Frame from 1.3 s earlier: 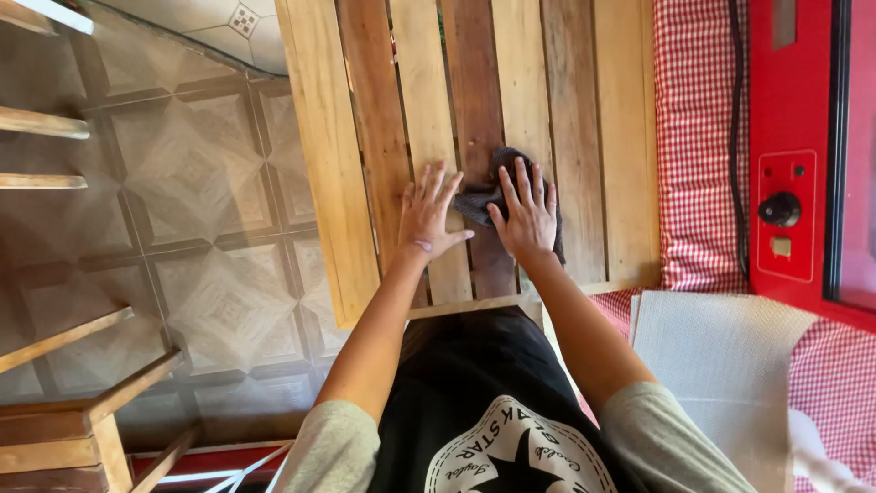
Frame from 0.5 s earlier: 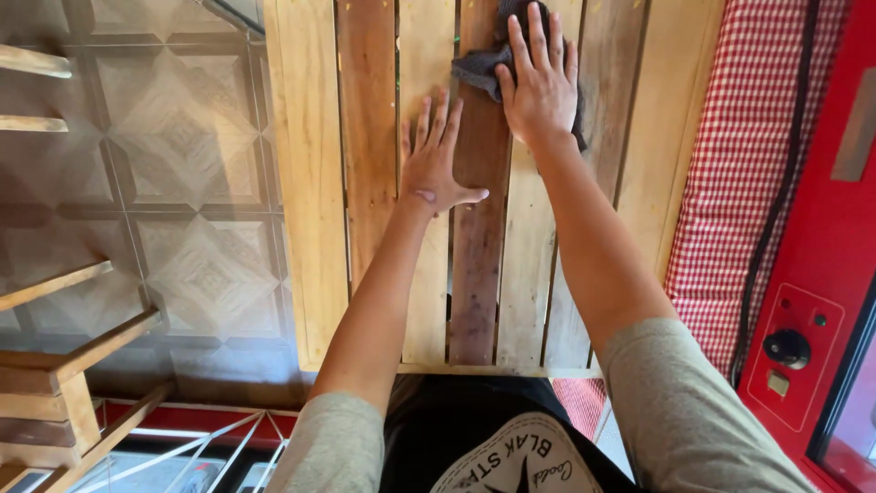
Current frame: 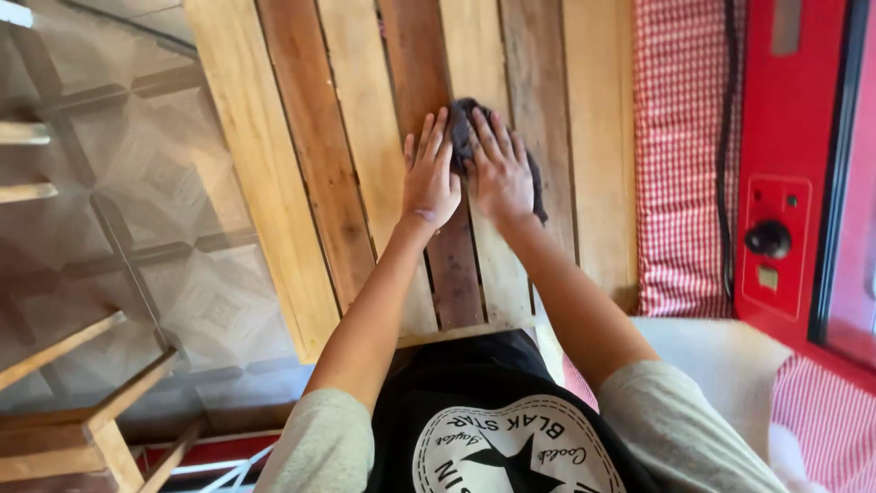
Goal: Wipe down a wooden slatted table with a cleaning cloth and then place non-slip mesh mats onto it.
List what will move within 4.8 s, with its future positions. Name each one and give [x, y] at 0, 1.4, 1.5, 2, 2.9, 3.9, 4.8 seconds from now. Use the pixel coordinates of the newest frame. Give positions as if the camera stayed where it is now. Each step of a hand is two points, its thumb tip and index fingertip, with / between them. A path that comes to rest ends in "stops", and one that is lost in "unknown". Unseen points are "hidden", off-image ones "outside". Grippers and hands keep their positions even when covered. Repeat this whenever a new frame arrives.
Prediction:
dark grey cleaning cloth: [493, 153] hidden hidden [543, 172] [546, 187] [523, 223] [520, 204]
left hand: [445, 174]/[451, 118] [474, 103]/[466, 50] [479, 104]/[470, 51] [487, 141]/[492, 86] [521, 214]/[541, 166] [510, 189]/[514, 178] [493, 92]/[498, 37]

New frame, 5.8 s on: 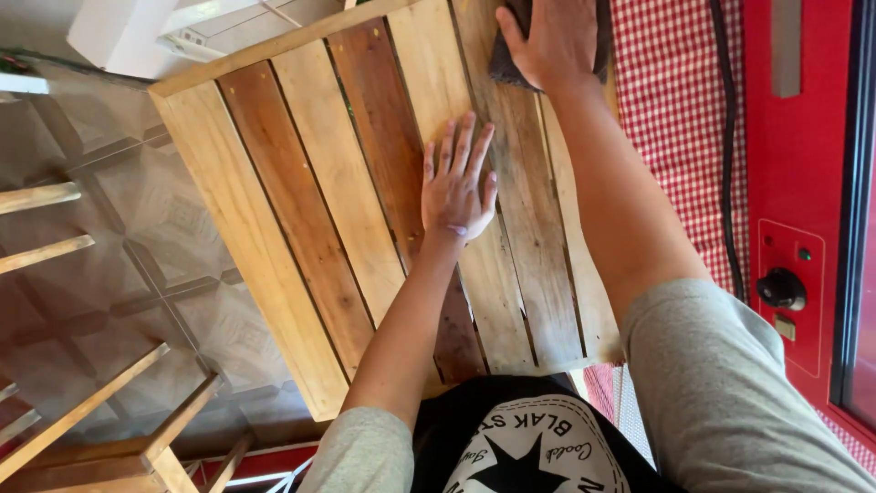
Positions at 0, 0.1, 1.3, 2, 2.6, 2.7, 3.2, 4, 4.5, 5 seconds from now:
dark grey cleaning cloth: hidden hidden [602, 311] [586, 154] [592, 311] [589, 345] [575, 355] [455, 131] [456, 183] [468, 341]
left hand: [494, 178]/[488, 126] [493, 176]/[488, 124] [505, 196]/[497, 142] [527, 270]/[510, 179] [528, 273]/[513, 181] [528, 276]/[515, 183] [465, 335]/[438, 247] [461, 346]/[417, 251] [444, 298]/[372, 214] [443, 357]/[389, 285]

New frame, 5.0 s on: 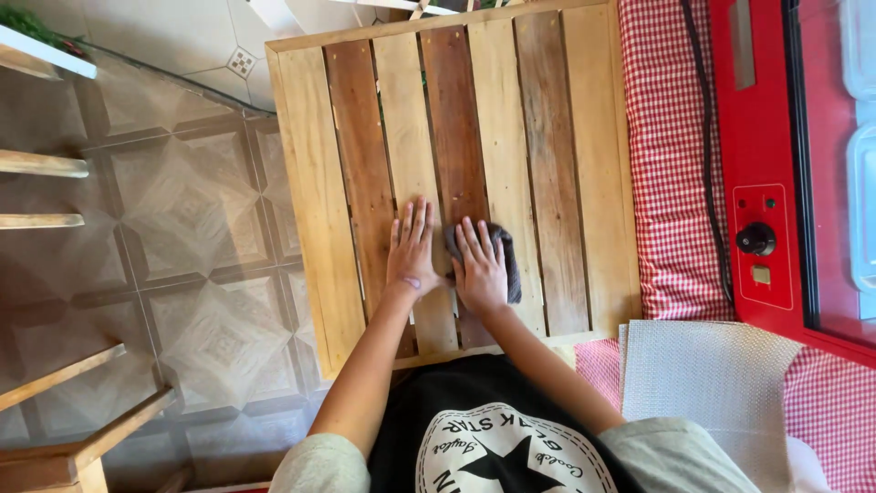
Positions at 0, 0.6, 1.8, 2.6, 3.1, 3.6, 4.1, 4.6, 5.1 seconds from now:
dark grey cleaning cloth: [483, 262] [475, 228] [475, 243] [470, 311] [465, 240] [454, 139] [456, 171] [459, 253] [445, 311]
left hand: [454, 281]/[429, 200] [454, 303]/[421, 217] [435, 308]/[410, 224] [422, 302]/[413, 228] [422, 270]/[412, 176] [424, 242]/[410, 150] [426, 256]/[403, 165] [419, 272]/[397, 187] [401, 285]/[387, 205]
right hand: [455, 257]/[460, 224] [446, 226]/[450, 191] [447, 235]/[454, 204] [439, 303]/[450, 272] [431, 235]/[440, 201] [423, 134]/[430, 97] [427, 166]/[436, 133] [430, 252]/[439, 220] [415, 313]/[421, 278]

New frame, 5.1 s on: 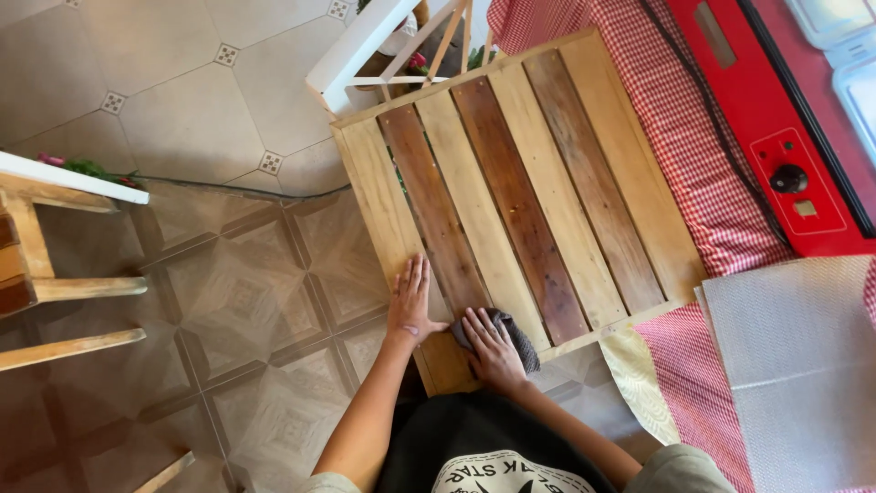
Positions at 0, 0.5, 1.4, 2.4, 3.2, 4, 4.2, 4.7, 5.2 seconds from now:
dark grey cleaning cloth: [495, 342] [460, 286] [420, 154] [464, 329] [411, 189] [433, 276] [453, 296] [475, 293] [451, 164]
left hand: [448, 327]/[423, 256] [417, 292]/[388, 218] [411, 235]/[378, 170] [415, 314]/[418, 257] [369, 187]/[377, 152] [391, 261]/[420, 225] [401, 256]/[433, 220] [395, 229]/[437, 204] [396, 147]/[430, 134]
right hand: [467, 350]/[467, 315] [432, 294]/[431, 259] [393, 160]/[394, 129] [427, 329]/[445, 294] [375, 189]/[382, 159] [399, 266]/[417, 237] [426, 287]/[446, 261] [473, 262]/[504, 261] [429, 142]/[458, 124]

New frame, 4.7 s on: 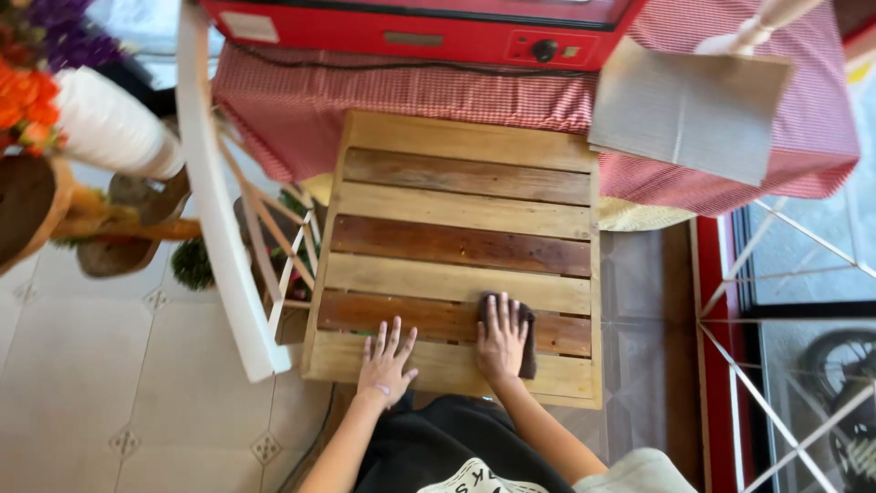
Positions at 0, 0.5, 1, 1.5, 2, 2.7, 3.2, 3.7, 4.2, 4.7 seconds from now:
dark grey cleaning cloth: [506, 336] [390, 297] [469, 285] [404, 279] [436, 280] [505, 278] [497, 177] [434, 183] [381, 234] [388, 259]
left hand: [417, 373]/[415, 326] [351, 332]/[357, 299] [341, 316]/[352, 276] [370, 326]/[356, 275] [389, 326]/[362, 271] [418, 310]/[405, 256] [386, 269]/[372, 233] [375, 268]/[354, 223] [384, 246]/[382, 222] [407, 265]/[389, 235]
right hand: [480, 322]/[493, 296] [363, 305]/[362, 274] [455, 292]/[461, 265] [385, 286]/[390, 259] [434, 301]/[425, 272] [485, 278]/[497, 254] [473, 194]/[503, 169] [430, 209]/[432, 188] [399, 263]/[407, 230] [448, 265]/[465, 244]

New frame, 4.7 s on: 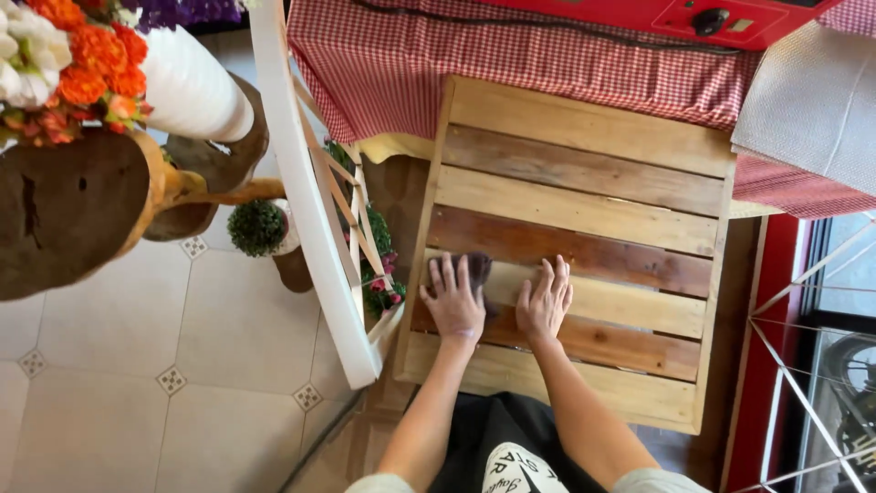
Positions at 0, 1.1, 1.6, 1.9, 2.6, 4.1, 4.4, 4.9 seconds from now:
dark grey cleaning cloth: [458, 282] [419, 236] [425, 167] [430, 136] [406, 221] [425, 236] [476, 243] [528, 250]
left hand: [479, 287]/[458, 255] [419, 218]/[403, 200] [430, 156]/[409, 130] [441, 132]/[428, 111] [417, 231]/[404, 205] [452, 242]/[441, 211] [491, 264]/[476, 229] [523, 252]/[525, 247]
right hand: [525, 283]/[545, 259] [423, 185]/[417, 157] [440, 169]/[443, 138] [448, 162]/[446, 138] [445, 188]/[448, 156] [485, 264]/[484, 238] [497, 246]/[508, 231] [545, 240]/[549, 241]

